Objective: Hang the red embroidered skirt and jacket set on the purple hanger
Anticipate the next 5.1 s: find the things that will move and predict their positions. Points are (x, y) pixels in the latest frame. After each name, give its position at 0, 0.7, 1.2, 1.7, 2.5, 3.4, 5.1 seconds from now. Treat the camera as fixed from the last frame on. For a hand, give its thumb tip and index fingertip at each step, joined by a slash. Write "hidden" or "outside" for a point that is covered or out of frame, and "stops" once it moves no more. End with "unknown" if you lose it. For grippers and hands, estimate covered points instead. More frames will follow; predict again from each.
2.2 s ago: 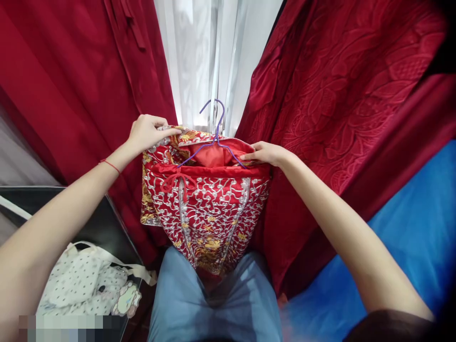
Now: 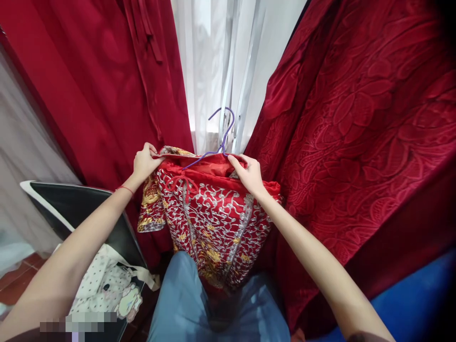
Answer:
red and gold embroidered jacket: (153, 195) (151, 186) (153, 216) (146, 182) (144, 192) (172, 182) (165, 215)
red embroidered skirt: (216, 226) (216, 226) (216, 226) (216, 226) (216, 226) (216, 226) (220, 275)
left hand: (165, 157)/(158, 153) (138, 161)/(126, 161) (150, 200)/(145, 197) unknown
right hand: (230, 155)/(227, 164) (231, 156)/(230, 165) (232, 157)/(237, 172) (233, 157)/(231, 161) (233, 157)/(232, 162) (246, 149)/(245, 160) (247, 185)/(241, 180)

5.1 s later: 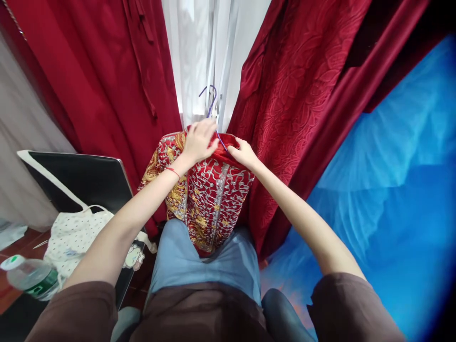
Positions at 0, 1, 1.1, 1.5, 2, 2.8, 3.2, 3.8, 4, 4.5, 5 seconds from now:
red and gold embroidered jacket: (167, 171) (173, 175) (174, 176) (181, 176) (180, 172) (184, 173) (181, 171) (208, 180) (204, 179) (203, 167) (203, 166)
red embroidered skirt: (212, 199) (208, 206) (208, 208) (211, 217) (214, 218) (217, 216) (218, 215) (210, 201) stops
purple hanger: (211, 114) (205, 120) (205, 121) (206, 123) (207, 121) (207, 120) (207, 121) (211, 120) stops
left hand: (217, 137)/(217, 128) (222, 147)/(219, 153) (224, 147)/(221, 151) (227, 160)/(228, 149) (234, 164)/(231, 146) (236, 160)/(232, 154) (236, 162)/(233, 153) (215, 128)/(209, 120) (201, 134)/(192, 135) (195, 134)/(189, 141) (178, 144)/(177, 140)
right hand: (229, 146)/(225, 144) (249, 180)/(249, 182) (257, 175)/(256, 179) (255, 183)/(255, 194) (246, 173)/(246, 183) (254, 230)/(251, 232) (256, 182)/(250, 186) (233, 178)/(232, 188) (234, 175)/(239, 178) (207, 159)/(204, 160) (217, 183)/(220, 186)

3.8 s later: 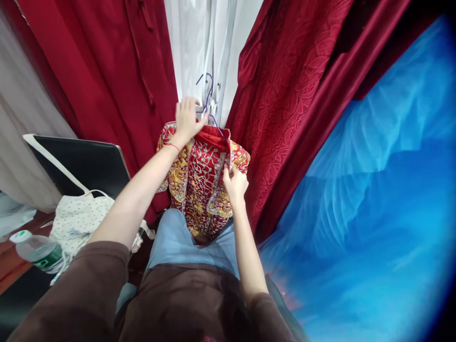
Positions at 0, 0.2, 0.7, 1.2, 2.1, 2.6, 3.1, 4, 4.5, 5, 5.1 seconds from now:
red and gold embroidered jacket: (203, 169) (199, 168) (199, 157) (199, 156) (203, 162) (204, 166) (204, 164) (205, 161) stops
left hand: (210, 118)/(205, 110) (197, 124)/(189, 126) (191, 124)/(186, 131) (175, 133)/(174, 130) (170, 167)/(162, 164) (180, 205)/(177, 206) (193, 211)/(193, 208) (198, 209)/(199, 208) stops
right hand: (226, 167)/(226, 177) (228, 165)/(233, 168) (202, 148)/(200, 149) (213, 174)/(216, 177) (205, 190)/(206, 192) (204, 205)/(205, 209) (200, 207)/(200, 207) (200, 208)/(204, 209) stops

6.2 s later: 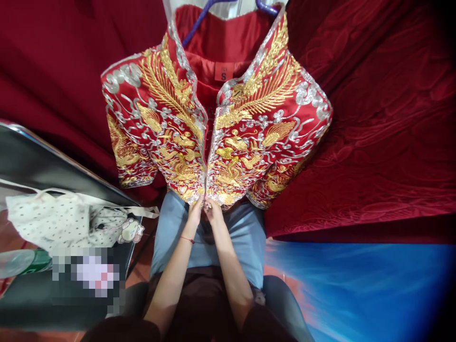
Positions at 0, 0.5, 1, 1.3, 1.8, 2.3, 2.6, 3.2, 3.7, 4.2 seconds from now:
red and gold embroidered jacket: (214, 128) (211, 128) (210, 129) (212, 130) (211, 130) (214, 132) (215, 132) (211, 131) (211, 138) (210, 142)
right hand: (205, 196)/(207, 197) (204, 200)/(204, 202) (199, 201)/(203, 202) (202, 203)/(207, 204) (203, 200)/(205, 203) (206, 199)/(205, 202) (205, 198)/(205, 202) (209, 191)/(207, 193) (207, 190)/(205, 194) (210, 137)/(204, 144)

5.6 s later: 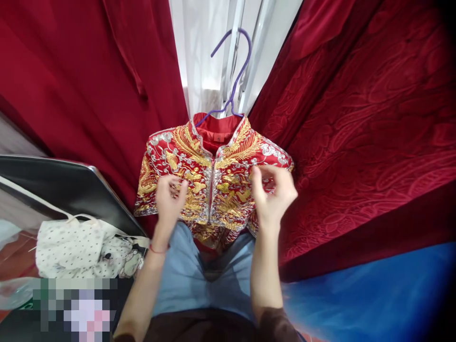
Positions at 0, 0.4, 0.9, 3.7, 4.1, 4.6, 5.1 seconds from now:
left hand: (184, 182)/(179, 179) (163, 136)/(162, 138) (164, 141)/(162, 143) (225, 193)/(236, 181) (213, 166)/(214, 165) (216, 178)/(196, 168) (211, 206)/(207, 212)
right hand: (253, 168)/(255, 169) (274, 153)/(276, 154) (272, 152)/(274, 149) (217, 168)/(216, 177) (218, 171)/(216, 180) (217, 189)/(214, 196) (214, 215)/(212, 220)

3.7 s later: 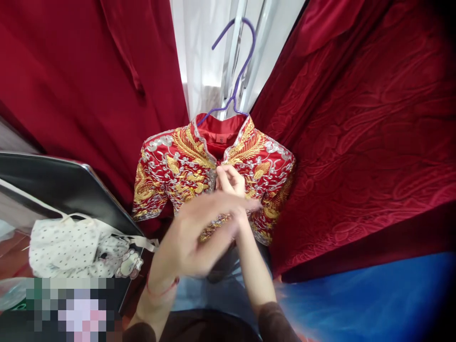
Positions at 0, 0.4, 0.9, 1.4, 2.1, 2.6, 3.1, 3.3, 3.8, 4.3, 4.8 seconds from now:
red and gold embroidered jacket: (215, 173) (217, 178) (218, 174) (215, 173) (215, 170) (214, 171) (219, 173) (219, 172) (220, 172) (225, 175) (244, 185)
left hand: (225, 194)/(237, 182) (214, 165)/(214, 164) (216, 177)/(195, 167) (210, 205)/(206, 212) (197, 209)/(193, 217) (190, 211)/(187, 221) (162, 210)/(160, 220) (166, 208)/(160, 212) (200, 177)/(169, 160) (131, 138)/(126, 128) (156, 108)/(166, 116)
right hand: (218, 167)/(216, 176) (219, 171)/(216, 179) (217, 189)/(213, 196) (214, 215)/(211, 220) (211, 223)/(208, 229) (209, 225)/(206, 228) unknown

